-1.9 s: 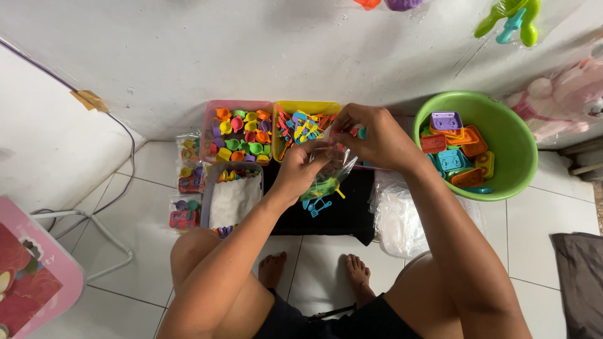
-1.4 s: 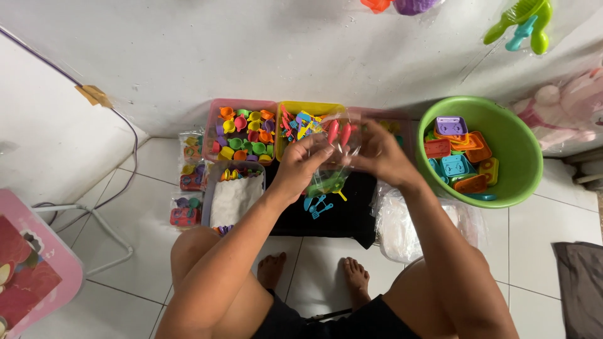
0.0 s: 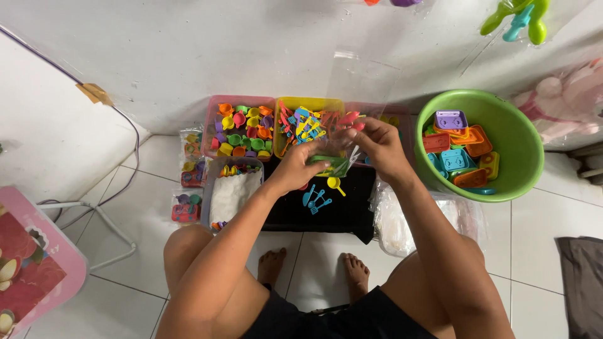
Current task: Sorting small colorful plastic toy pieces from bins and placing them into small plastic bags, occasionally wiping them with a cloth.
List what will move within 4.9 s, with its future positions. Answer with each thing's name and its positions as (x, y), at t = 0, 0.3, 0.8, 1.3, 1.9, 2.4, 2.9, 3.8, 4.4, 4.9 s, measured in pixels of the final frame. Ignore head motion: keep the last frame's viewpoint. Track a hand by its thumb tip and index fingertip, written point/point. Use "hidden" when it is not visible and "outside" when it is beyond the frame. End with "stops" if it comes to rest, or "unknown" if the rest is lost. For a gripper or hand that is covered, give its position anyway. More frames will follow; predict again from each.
clear plastic bag with green toy tray: (351, 118) (354, 120) (355, 123) (333, 108) (320, 129) (316, 111) (333, 103) (330, 110) (329, 105) (330, 100)
pair of red toy pieces: (351, 121) (351, 125) (348, 137) (341, 142) (332, 136) (334, 137) (336, 147) stops
left hand: (333, 165)/(335, 147) (330, 167)/(333, 154) (330, 168)/(335, 157) (324, 155)/(330, 143) (321, 148)/(325, 146) (321, 147)/(324, 145) (323, 154)/(326, 148) (324, 155)/(327, 148) (326, 154)/(326, 149) (333, 162)/(314, 118)
right hand: (343, 128)/(343, 122) (363, 116)/(352, 125) (357, 121)/(351, 126) (340, 155)/(343, 145) (338, 139)/(342, 143) (340, 147)/(339, 140) (342, 139)/(345, 148) (338, 149)/(344, 145) (337, 137)/(340, 141) (338, 138)/(340, 141)

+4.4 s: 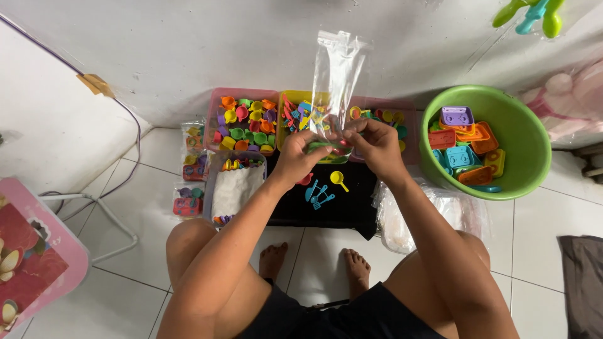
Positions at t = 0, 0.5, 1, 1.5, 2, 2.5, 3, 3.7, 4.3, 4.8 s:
clear plastic bag with green toy tray: (334, 99) (336, 94) (329, 108) (323, 125) (332, 105) (308, 101) (308, 104) (300, 103) (335, 92) (355, 106)
pair of red toy pieces: (342, 145) (340, 145) (340, 145) (334, 144) (329, 149) (324, 138) (324, 144) (318, 143) (339, 145) (348, 157)
left hand: (331, 149)/(330, 144) (337, 157)/(319, 112) (335, 157)/(332, 121) (327, 142)/(326, 127) (327, 134)/(327, 130) (313, 127)/(309, 124) (321, 124)/(315, 136) (312, 126)/(307, 137) (330, 139)/(333, 135) (345, 167)/(340, 126)
right hand: (343, 132)/(346, 136) (343, 132)/(346, 136) (341, 137)/(347, 140) (344, 137)/(345, 138) (336, 150)/(343, 141) (465, 254)/(456, 229) (451, 307)/(443, 286) (418, 331)/(412, 317) (343, 146)/(347, 149) (358, 151)/(360, 156)

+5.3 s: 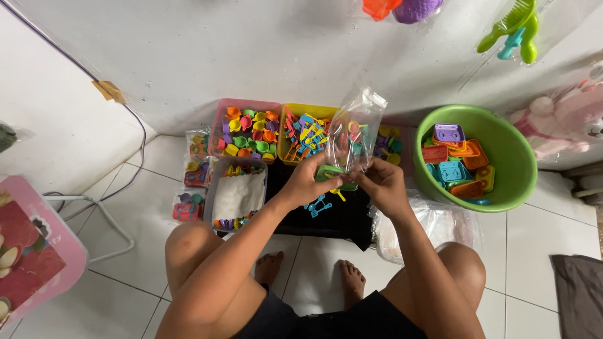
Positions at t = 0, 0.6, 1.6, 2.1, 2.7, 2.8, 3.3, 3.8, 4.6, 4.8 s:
clear plastic bag with green toy tray: (351, 139) (339, 143) (343, 152) (339, 168) (327, 159) (327, 157) (321, 162) (319, 162) (321, 156) (319, 153)
pair of red toy pieces: (345, 177) (338, 177) (347, 175) (343, 172) (338, 169) (339, 167) (333, 169) stops
left hand: (340, 183)/(343, 162) (334, 166)/(338, 170) (335, 187)/(325, 146) (335, 187)/(336, 169) (329, 170)/(333, 163) (329, 169)/(334, 162) (328, 165)/(325, 163) (329, 165)/(326, 166) (311, 153)/(322, 138) (313, 162)/(328, 157)
right hand: (346, 175)/(351, 174) (346, 173)/(352, 173) (342, 179)/(346, 171) (348, 181)/(351, 175) (348, 174)/(353, 164) (344, 178)/(348, 168) (335, 181)/(343, 160) (339, 180)/(344, 164) (328, 190)/(340, 158) (329, 196)/(342, 153)

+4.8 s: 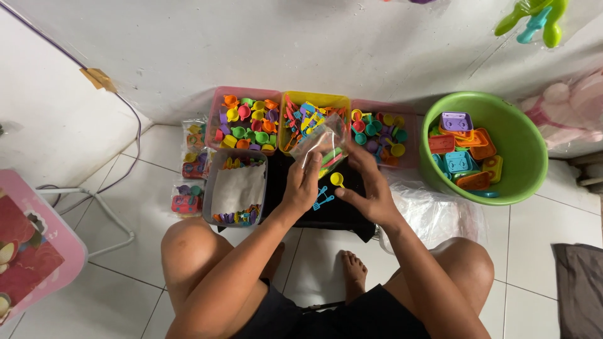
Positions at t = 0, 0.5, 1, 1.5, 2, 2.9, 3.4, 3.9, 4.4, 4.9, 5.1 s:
clear plastic bag with green toy tray: (321, 146) (324, 153) (305, 142) (296, 138) (295, 138) (301, 135) (304, 142) (313, 142) (344, 171) (349, 175) (349, 174)
bunch of blue toy utensils: (322, 198) (322, 198) (322, 198) (312, 195) (312, 197) (309, 197) (313, 195) (369, 128) (376, 137) (373, 145) (365, 150)
pair of red toy pieces: (333, 160) (335, 168) (320, 162) (305, 171) (299, 170) (298, 165) (297, 177) hidden hidden hidden hidden
left hand: (315, 156)/(331, 149) (316, 157)/(331, 140) (309, 144)/(314, 135) (291, 133)/(295, 115) (282, 130)/(292, 116) (296, 134)/(301, 126) (294, 136)/(303, 118) (312, 142)/(319, 134) (339, 171)/(349, 166) (340, 173)/(351, 162) (343, 175)/(353, 162)
right hand: (332, 191)/(346, 145) (347, 168)/(345, 163) (328, 174)/(341, 165) (317, 183)/(315, 174) (318, 196)/(320, 183) (318, 193)/(324, 186) (327, 198)/(326, 192) (389, 130)/(394, 128) (378, 145)/(387, 144) (373, 146)/(379, 146) (367, 153)/(370, 149)

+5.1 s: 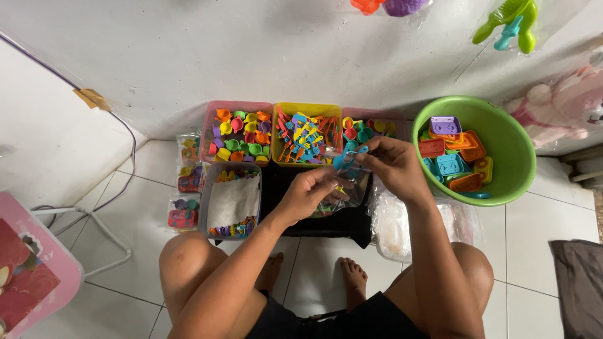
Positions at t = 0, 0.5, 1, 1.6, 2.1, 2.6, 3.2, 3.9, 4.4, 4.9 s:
bunch of blue toy utensils: (350, 159) (352, 156) (352, 157) (353, 158) (349, 160) (350, 158) (340, 179) (345, 164) (340, 177) (345, 159)
left hand: (336, 183)/(345, 170) (337, 188)/(345, 170) (335, 179)/(345, 168) (327, 171)/(343, 173) (330, 175)/(340, 170) (339, 190)/(340, 167) (340, 191)/(344, 169) (334, 197)/(342, 161) (333, 197)/(339, 166) (337, 184)/(339, 153)
right hand: (357, 160)/(360, 157) (361, 155)/(363, 154) (359, 156)/(362, 153) (363, 154)/(366, 155) (356, 156)/(359, 157) (358, 152)/(360, 154) (344, 178)/(346, 176) (355, 158)/(355, 162) (342, 176)/(347, 176) (353, 151)/(355, 156)

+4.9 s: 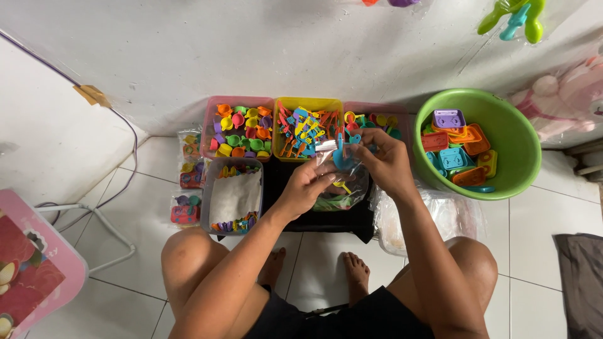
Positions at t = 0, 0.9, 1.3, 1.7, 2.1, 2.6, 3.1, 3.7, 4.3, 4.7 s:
clear plastic bag with green toy tray: (340, 176) (341, 179) (342, 181) (340, 180) (338, 177) (331, 162) (351, 152) (359, 163) (353, 158) (325, 142)
bunch of blue toy utensils: (346, 153) (348, 146) (345, 149) (344, 151) (338, 163) (330, 150) (351, 136) (363, 145) (350, 173) (329, 154)
left hand: (338, 178)/(340, 148) (336, 187)/(340, 147) (338, 187)/(339, 142) (334, 179)/(340, 149) (323, 158)/(339, 147) (312, 143)/(331, 127) (339, 185)/(348, 173) (342, 189)/(355, 173) (342, 182)/(348, 177) (329, 167)/(329, 161)
right hand: (354, 145)/(356, 150) (360, 139)/(361, 148) (356, 140)/(357, 150) (352, 143)/(354, 151) (345, 156)/(343, 145) (339, 161)/(342, 159) (363, 148)/(371, 147) (376, 134)/(380, 134) (359, 152)/(361, 137) (345, 176)/(347, 164)

